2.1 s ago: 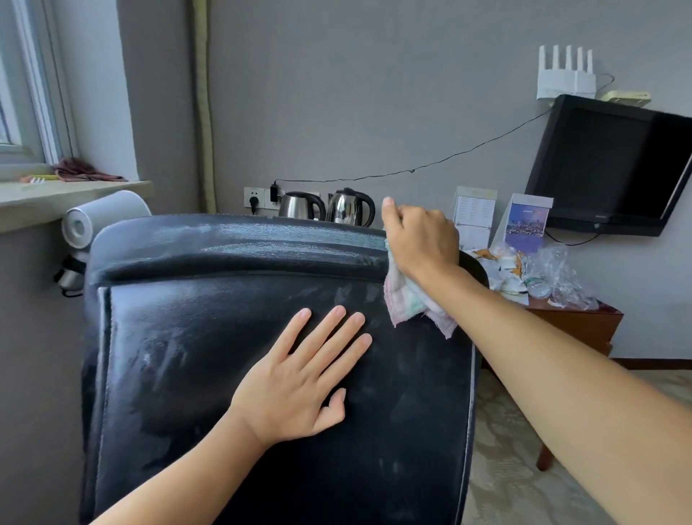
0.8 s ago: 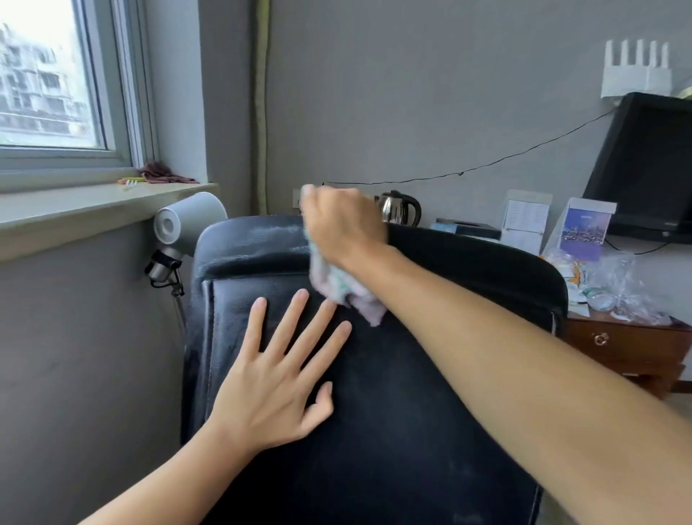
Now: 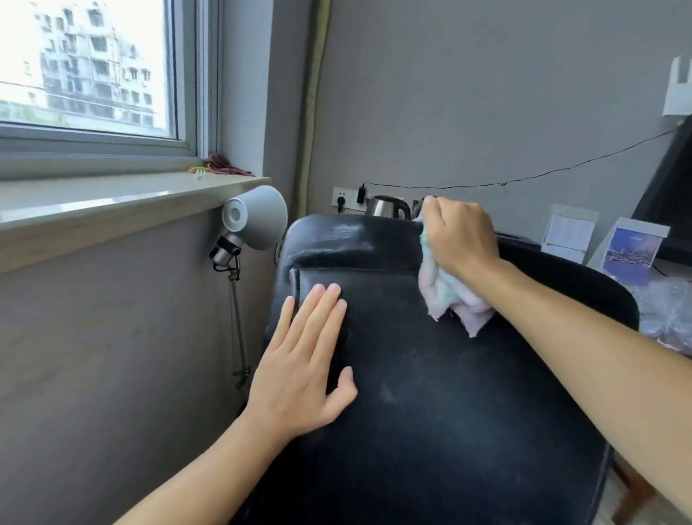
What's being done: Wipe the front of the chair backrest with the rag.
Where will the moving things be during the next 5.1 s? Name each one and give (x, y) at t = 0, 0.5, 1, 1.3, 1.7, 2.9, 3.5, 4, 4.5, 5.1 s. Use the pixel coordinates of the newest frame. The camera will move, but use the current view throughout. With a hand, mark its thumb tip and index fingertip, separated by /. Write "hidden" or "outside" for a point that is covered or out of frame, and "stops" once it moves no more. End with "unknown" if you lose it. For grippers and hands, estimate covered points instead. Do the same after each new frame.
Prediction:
pastel pink and teal rag: (447, 284) (236, 297) (387, 307) (280, 386) (544, 354) outside outside outside outside outside
left hand: (343, 364)/(336, 300) (311, 363)/(309, 349) (266, 400)/(282, 367) (257, 287)/(271, 262) (356, 351)/(341, 292) outside outside outside outside outside
right hand: (435, 199)/(438, 234) (192, 234)/(223, 243) (375, 253)/(392, 244) (271, 320)/(276, 320) (556, 323)/(563, 306) outside outside outside outside outside

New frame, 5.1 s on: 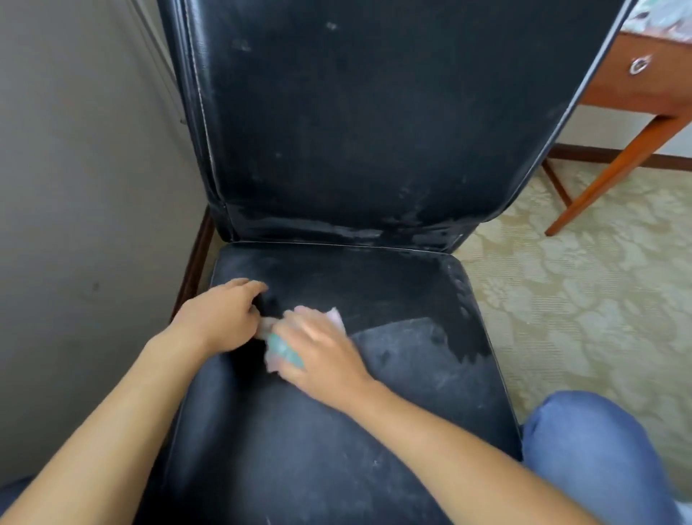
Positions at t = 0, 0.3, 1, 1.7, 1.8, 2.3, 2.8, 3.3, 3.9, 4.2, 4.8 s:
pastel pink and teal rag: (290, 341) (428, 311) (417, 259) (470, 239) (431, 238) (166, 239) (352, 306) (493, 355) (488, 422) (422, 470) (240, 401)
left hand: (249, 307)/(263, 288) (316, 332)/(304, 294) (301, 327)/(293, 295) (302, 327)/(294, 296) (302, 328)/(293, 297) (291, 328)/(281, 296) (252, 335)/(279, 317) (327, 380)/(326, 337) (331, 383)/(326, 341) (329, 387)/(324, 344) (207, 369)/(236, 356)
right hand: (279, 355)/(275, 337) (417, 312)/(407, 311) (390, 250)/(404, 249) (454, 236)/(478, 249) (416, 227)/(443, 238) (176, 242)/(190, 219) (349, 322)/(357, 321) (499, 369)/(489, 342) (483, 455)/(485, 421) (444, 502)/(421, 457) (247, 419)/(242, 416)

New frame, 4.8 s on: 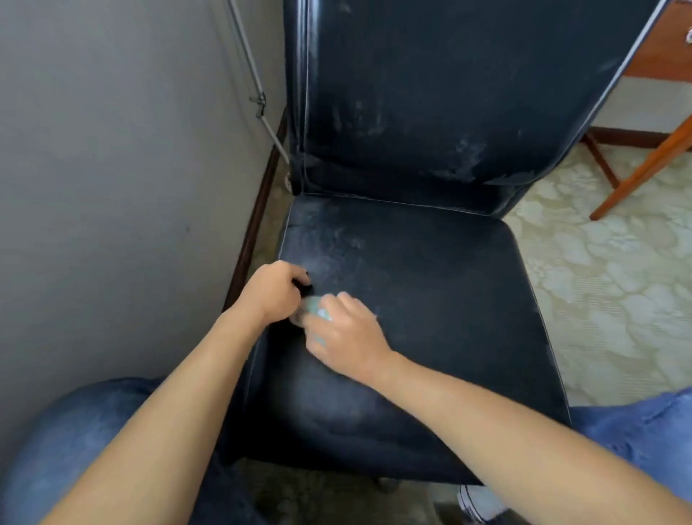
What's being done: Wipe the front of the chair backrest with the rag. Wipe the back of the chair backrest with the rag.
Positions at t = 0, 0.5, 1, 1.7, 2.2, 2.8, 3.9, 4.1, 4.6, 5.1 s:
pastel pink and teal rag: (314, 312) (451, 253) (528, 289) outside (676, 318) (544, 303) outside outside outside hidden
black leather swivel chair: (413, 211) (428, 196) (519, 199) (607, 257) (585, 247) (557, 217) (690, 269) outside outside outside
left hand: (286, 288)/(307, 282) (384, 321)/(342, 293) (480, 362)/(438, 307) (688, 353)/outside outside outside outside outside unknown
right hand: (320, 326)/(315, 324) (447, 272)/(446, 252) (541, 309)/(516, 297) outside outside (564, 302)/(579, 306) outside outside outside unknown

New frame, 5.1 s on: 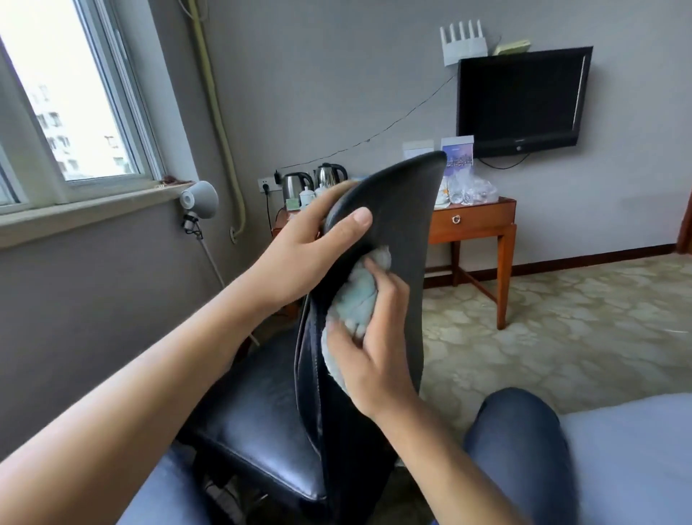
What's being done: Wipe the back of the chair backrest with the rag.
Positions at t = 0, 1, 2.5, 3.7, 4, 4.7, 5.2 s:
pastel pink and teal rag: (354, 308) (390, 205) (403, 204) (427, 210) (422, 274) (425, 296) (433, 223)
black leather swivel chair: (341, 357) (294, 359) (291, 365) (307, 333) (308, 334) (325, 333) (318, 326)
left hand: (367, 214)/(369, 189) (181, 196)/(194, 211) (266, 197)/(244, 162) (260, 185)/(238, 170) (274, 186)/(256, 168) (398, 194)/(375, 164) (342, 193)/(348, 149)
right hand: (334, 318)/(364, 266) (373, 190)/(406, 173) (381, 193)/(413, 178) (414, 214)/(438, 189) (409, 281)/(433, 268) (428, 288)/(442, 286) (431, 211)/(450, 201)

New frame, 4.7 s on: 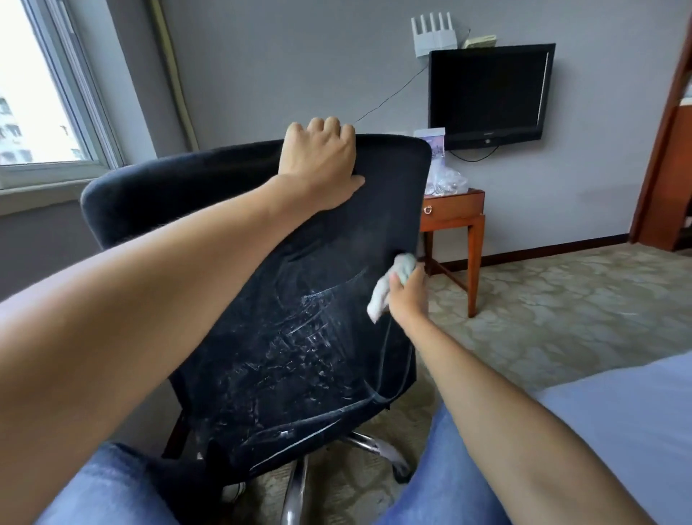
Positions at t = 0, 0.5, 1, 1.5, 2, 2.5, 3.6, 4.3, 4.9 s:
pastel pink and teal rag: (393, 281) (397, 205) (171, 256) (332, 235) (141, 314) (97, 344) (213, 322) (299, 298) (429, 269)
black leather swivel chair: (287, 319) (277, 312) (260, 314) (253, 315) (253, 319) (256, 329) (288, 316) stops
left hand: (360, 174)/(335, 143) (299, 171)/(305, 124) (191, 193)/(145, 178) (172, 191)/(148, 172) (145, 188)/(117, 184) (148, 156)/(152, 183) (203, 238)/(142, 141) (212, 231)/(153, 147) (206, 232)/(147, 145)
right hand: (395, 273)/(410, 271) (395, 192)/(413, 183) (172, 289)/(158, 249) (317, 229)/(347, 214) (162, 329)/(126, 306) (114, 331)/(106, 329) (194, 328)/(219, 299) (271, 315)/(306, 290) (422, 277)/(450, 260)

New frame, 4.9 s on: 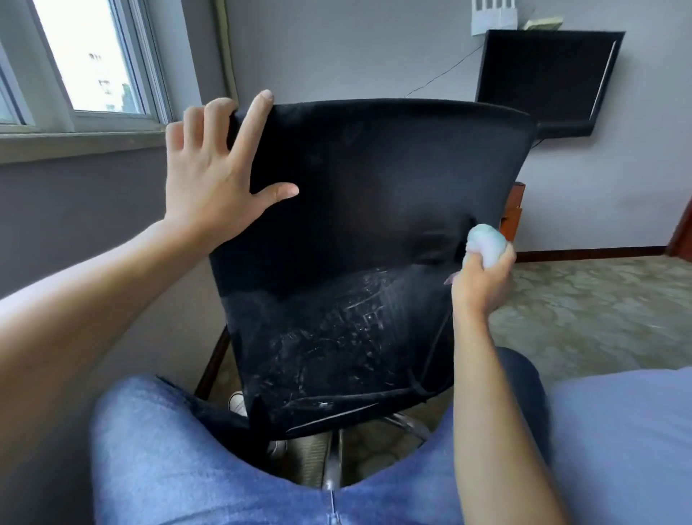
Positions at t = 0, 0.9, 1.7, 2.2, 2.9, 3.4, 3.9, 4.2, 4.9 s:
pastel pink and teal rag: (483, 247) (241, 290) (297, 303) (279, 299) (360, 294) (271, 331) (478, 257) (389, 300) (402, 297)
black leather swivel chair: (355, 273) (359, 270) (368, 264) (367, 262) (374, 264) (375, 259) (383, 269) (388, 269) (382, 262)
left hand: (291, 185)/(253, 96) (304, 187)/(286, 102) (310, 187)/(291, 101) (314, 185)/(295, 102) (312, 183)/(289, 100) (300, 192)/(283, 116) (419, 173)/(453, 131) (452, 172)/(481, 128) (440, 197)/(476, 154)
right hand: (476, 253)/(505, 241) (223, 300)/(240, 267) (297, 309)/(317, 310) (280, 303)/(297, 316) (356, 297)/(370, 310) (282, 341)/(299, 337) (451, 258)/(482, 235) (370, 305)/(389, 283) (382, 300)/(401, 280)

